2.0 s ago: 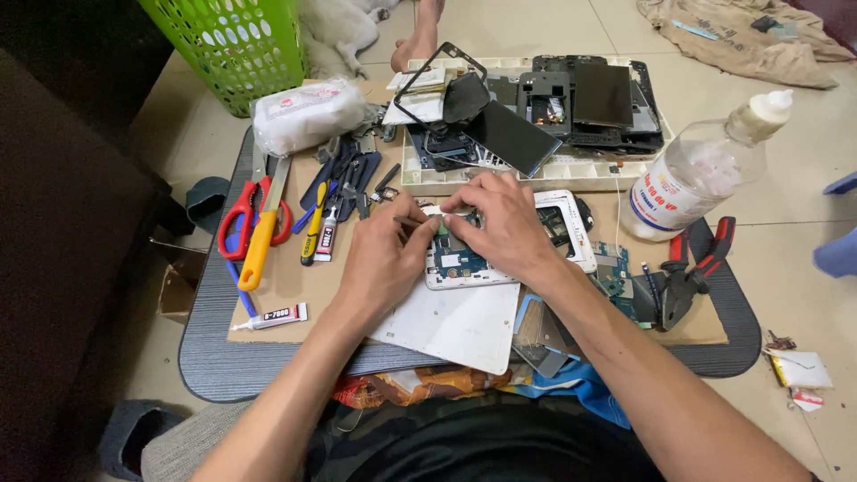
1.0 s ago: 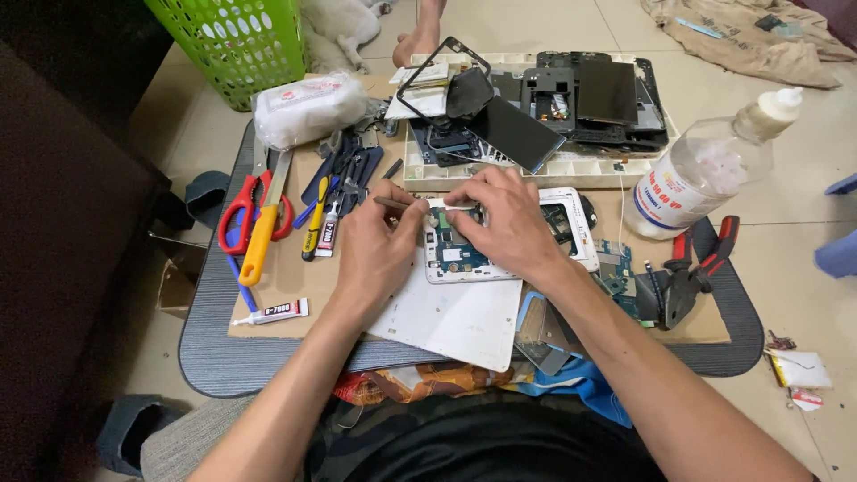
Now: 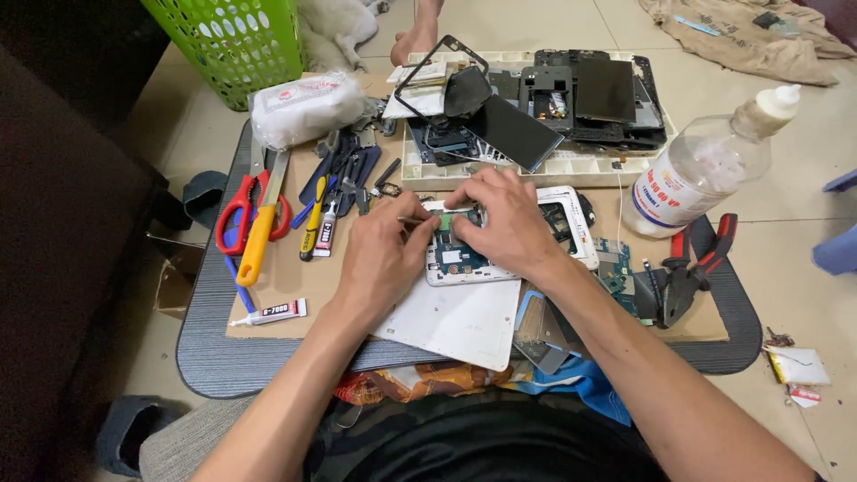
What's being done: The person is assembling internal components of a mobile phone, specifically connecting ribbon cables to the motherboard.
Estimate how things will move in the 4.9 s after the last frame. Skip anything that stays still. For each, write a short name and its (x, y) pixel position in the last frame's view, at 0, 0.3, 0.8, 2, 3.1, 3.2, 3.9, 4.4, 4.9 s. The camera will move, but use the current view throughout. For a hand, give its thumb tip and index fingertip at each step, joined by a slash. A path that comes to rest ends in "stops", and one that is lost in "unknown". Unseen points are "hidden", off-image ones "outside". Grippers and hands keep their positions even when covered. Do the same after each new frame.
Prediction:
right hand: (453, 222)/(448, 209) (450, 220)/(449, 212) (450, 221)/(449, 211) (441, 221)/(445, 211) (435, 223)/(447, 215) (434, 223)/(447, 215) (440, 224)/(445, 216) stops

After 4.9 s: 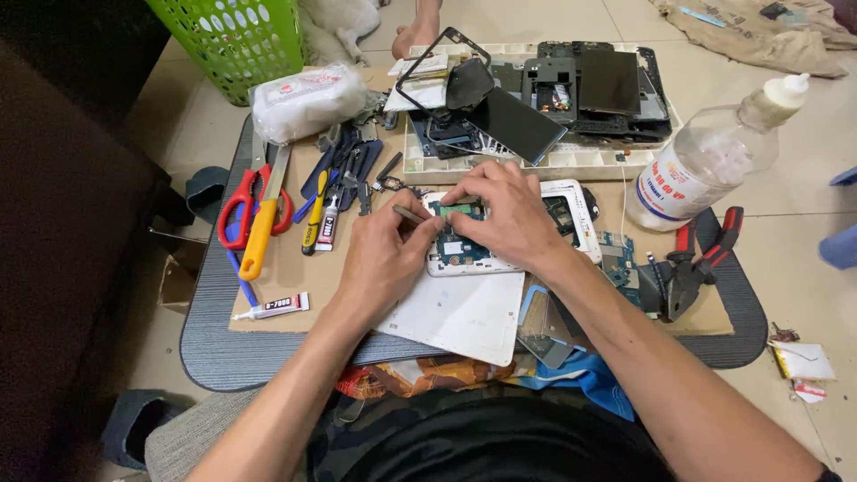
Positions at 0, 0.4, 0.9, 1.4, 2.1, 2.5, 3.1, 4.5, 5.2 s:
metal tweezers: (411, 216) (411, 217) (409, 214) (414, 219) (414, 217) (414, 219) (393, 208) (409, 212) (414, 223)
left hand: (438, 224)/(433, 228) (437, 220)/(435, 229) (436, 221)/(432, 227) (439, 224)/(433, 229) (437, 218)/(436, 228) (439, 221)/(436, 229) (422, 210)/(425, 221) (433, 215)/(432, 224) (441, 224)/(438, 229)

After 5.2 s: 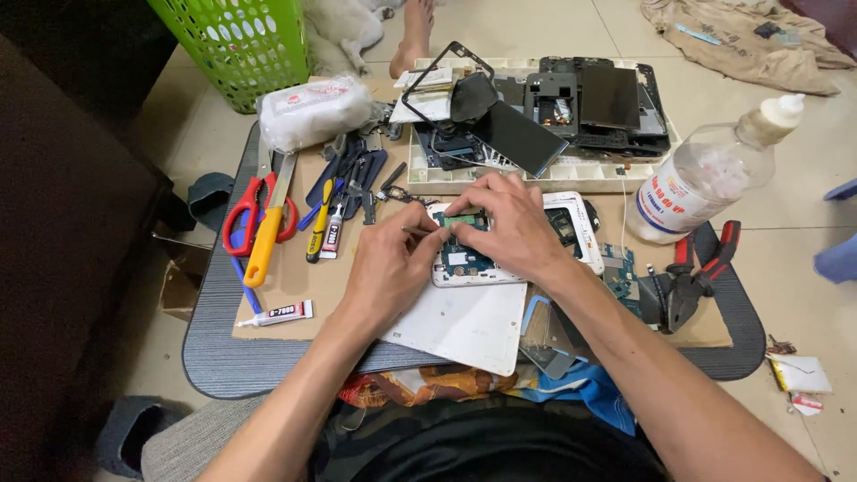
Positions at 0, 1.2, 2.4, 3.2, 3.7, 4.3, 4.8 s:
metal tweezers: (418, 233) (420, 229) (394, 215) (416, 227) stops
left hand: (444, 234)/(441, 239) (446, 236)/(441, 239) (428, 213)/(425, 219) (447, 232)/(443, 237) (448, 232)/(445, 238) (445, 230)/(444, 236) (452, 234)/(448, 238)
right hand: (452, 225)/(450, 217) (451, 225)/(450, 215) (448, 241)/(448, 224) (484, 215)/(460, 208) (476, 218)/(454, 211) stops

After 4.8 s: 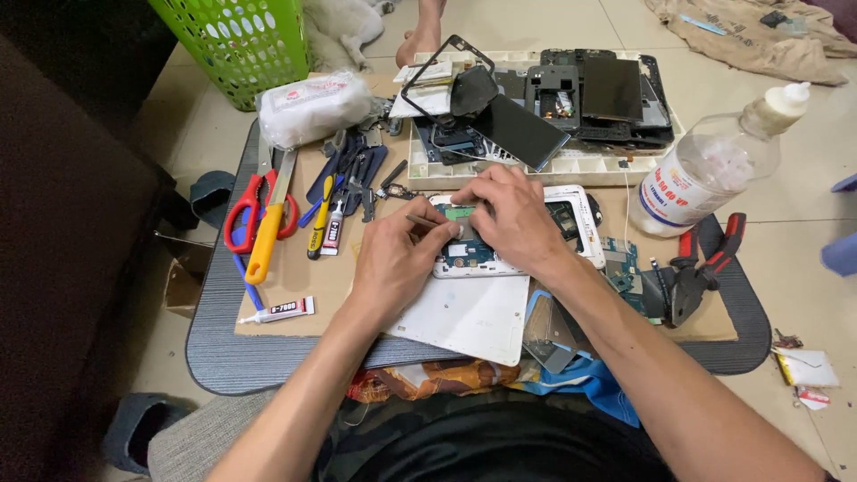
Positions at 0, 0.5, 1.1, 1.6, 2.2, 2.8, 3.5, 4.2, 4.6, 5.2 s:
metal tweezers: (424, 221) (427, 224) (425, 223) (418, 218) (422, 220) (430, 218) (425, 221) (420, 216) (422, 223) (405, 211)
left hand: (454, 228)/(450, 233) (451, 225)/(449, 231) (451, 227)/(449, 231) (444, 221)/(443, 227) (446, 224)/(443, 226) (449, 221)/(442, 223) (448, 222)/(439, 228) (441, 218)/(435, 224) (440, 220)/(436, 226) (431, 219)/(426, 225)

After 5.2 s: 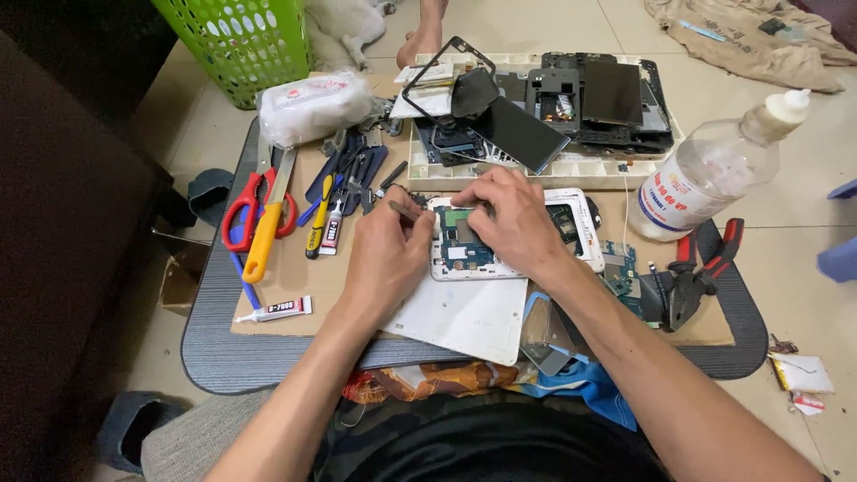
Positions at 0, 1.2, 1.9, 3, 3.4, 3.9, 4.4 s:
metal tweezers: (404, 210) (396, 226) (394, 230) (407, 233) (410, 239) (395, 227) (410, 231)
right hand: (477, 211)/(455, 206) (448, 229)/(451, 234) (445, 232)/(450, 235) (448, 218)/(450, 200) stops

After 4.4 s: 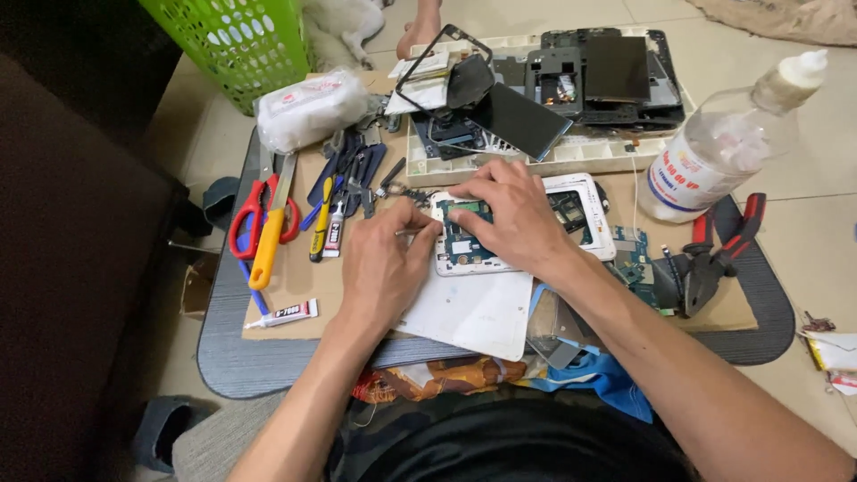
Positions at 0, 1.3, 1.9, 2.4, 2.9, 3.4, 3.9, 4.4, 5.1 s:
metal tweezers: (408, 232) hidden hidden hidden hidden (419, 213) (424, 227) (429, 241) hidden
left hand: (435, 228)/(431, 234) (456, 238)/(450, 254) (457, 237)/(452, 253) (457, 242)/(455, 250) (455, 235)/(448, 248) (444, 215)/(439, 220) (451, 237)/(453, 245) (448, 229)/(449, 237) (452, 233)/(456, 243)

